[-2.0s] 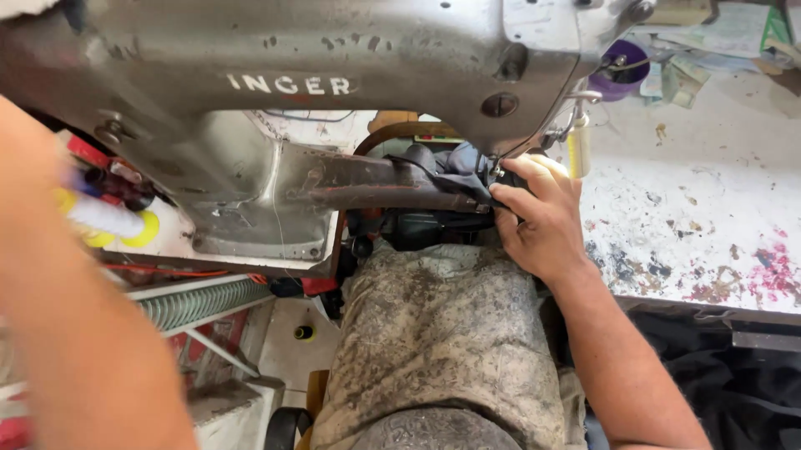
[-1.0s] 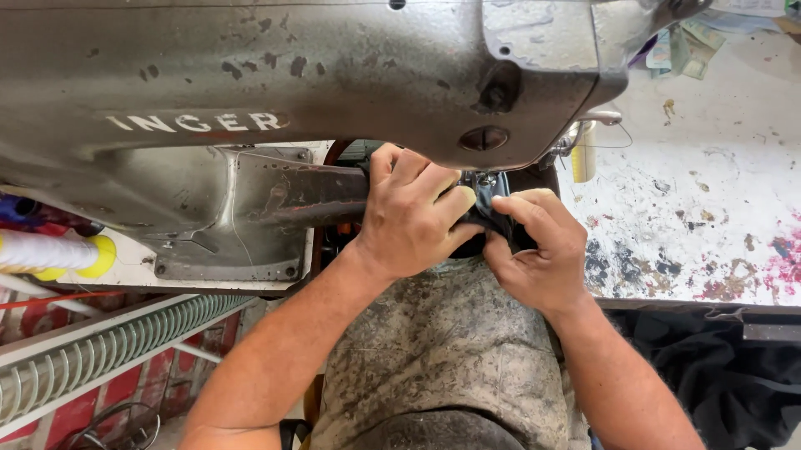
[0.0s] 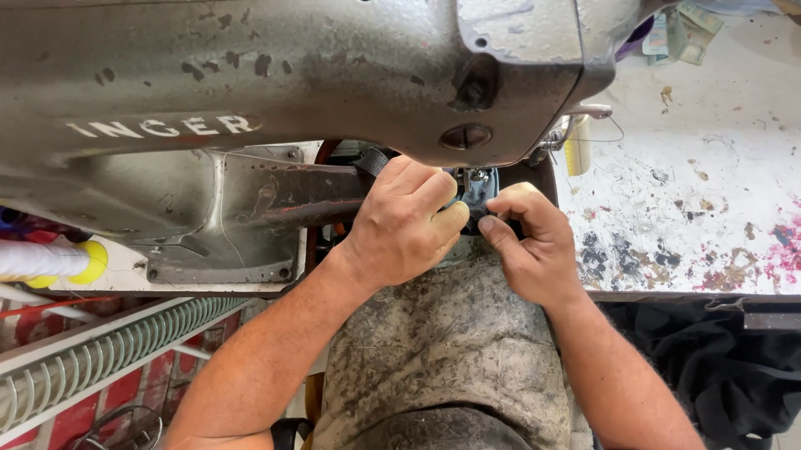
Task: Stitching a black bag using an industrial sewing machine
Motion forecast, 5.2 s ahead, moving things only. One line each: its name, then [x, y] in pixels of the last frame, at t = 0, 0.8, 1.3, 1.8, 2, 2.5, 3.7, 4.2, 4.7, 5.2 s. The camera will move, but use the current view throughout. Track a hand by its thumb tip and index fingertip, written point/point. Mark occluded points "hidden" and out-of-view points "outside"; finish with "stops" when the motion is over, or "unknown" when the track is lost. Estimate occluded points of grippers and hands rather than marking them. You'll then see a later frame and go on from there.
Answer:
black bag with straps: [473, 200] [473, 198] [472, 199] [470, 195] [468, 196] [464, 201] [464, 195] [464, 190] [457, 190] [456, 190]
left hand: [456, 202]/[450, 213] [459, 204]/[446, 219] [453, 205]/[453, 216] [453, 203]/[455, 214] [452, 203]/[454, 213] [443, 201]/[456, 196] [445, 202]/[458, 212] [444, 203]/[459, 204] [448, 214]/[464, 203] [452, 211]/[465, 201]
right hand: [483, 212]/[487, 202] [465, 228]/[480, 217] [474, 223]/[477, 221] [477, 225]/[473, 236] [470, 224]/[478, 219] [483, 209]/[492, 214] [480, 214]/[475, 205] [480, 225]/[466, 211] [482, 172]/[481, 177] [475, 165]/[483, 180]

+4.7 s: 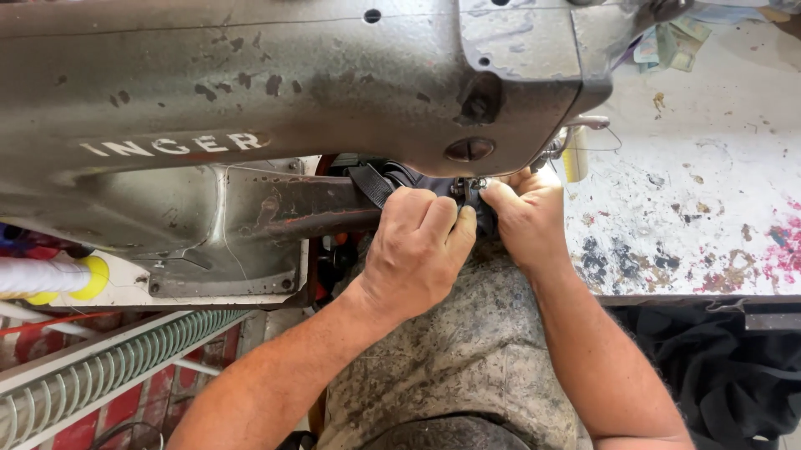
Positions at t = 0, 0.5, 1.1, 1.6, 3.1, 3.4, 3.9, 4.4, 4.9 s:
left hand: [454, 224]/[468, 214] [457, 222]/[470, 211] [448, 223]/[464, 214] [450, 217]/[466, 207] [455, 224]/[456, 198] [445, 197]/[431, 187] [445, 206]/[435, 183] [452, 207]/[435, 190] [450, 205]/[440, 180]
right hand: [484, 181]/[483, 187] [477, 175]/[486, 189] [477, 190]/[483, 180] [475, 180]/[484, 169] [477, 190]/[468, 170] [469, 181]/[465, 165] [471, 194]/[471, 167] [463, 229]/[479, 195] [470, 228]/[469, 202]

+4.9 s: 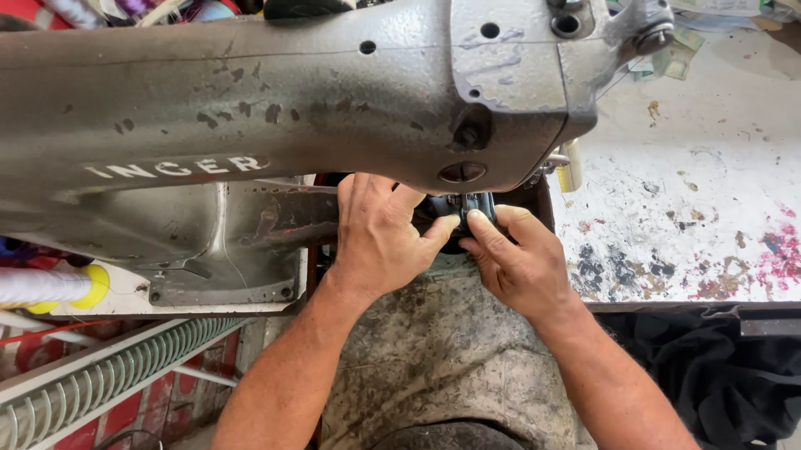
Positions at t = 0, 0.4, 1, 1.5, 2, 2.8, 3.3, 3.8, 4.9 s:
black bag with straps: [456, 215] [456, 215] [440, 208] [440, 209] [439, 208] [436, 208] [440, 210] [435, 203] [440, 212]
left hand: [446, 216]/[435, 192] [450, 214]/[435, 193] [275, 183]/[257, 162] [166, 183]/[145, 159] [78, 195]/[48, 168] unknown
right hand: [466, 238]/[465, 213] [465, 236]/[468, 210] [472, 233]/[477, 210] [474, 232]/[477, 210] [474, 232]/[476, 209] [472, 231]/[477, 208] [473, 230]/[477, 208] [492, 231]/[492, 199] [468, 233]/[468, 228]

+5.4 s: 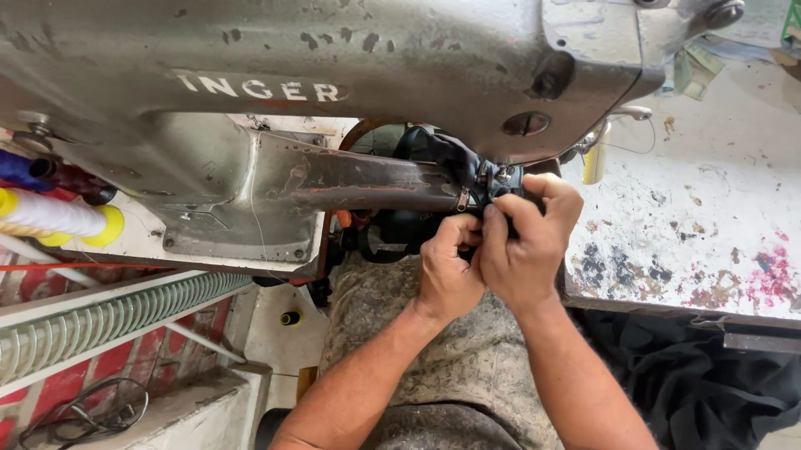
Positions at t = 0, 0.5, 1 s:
left hand: [489, 238]/[482, 228] [490, 232]/[477, 221] [478, 224]/[465, 223]
right hand: [498, 201]/[496, 204] [507, 217]/[493, 198] [503, 212]/[496, 197]

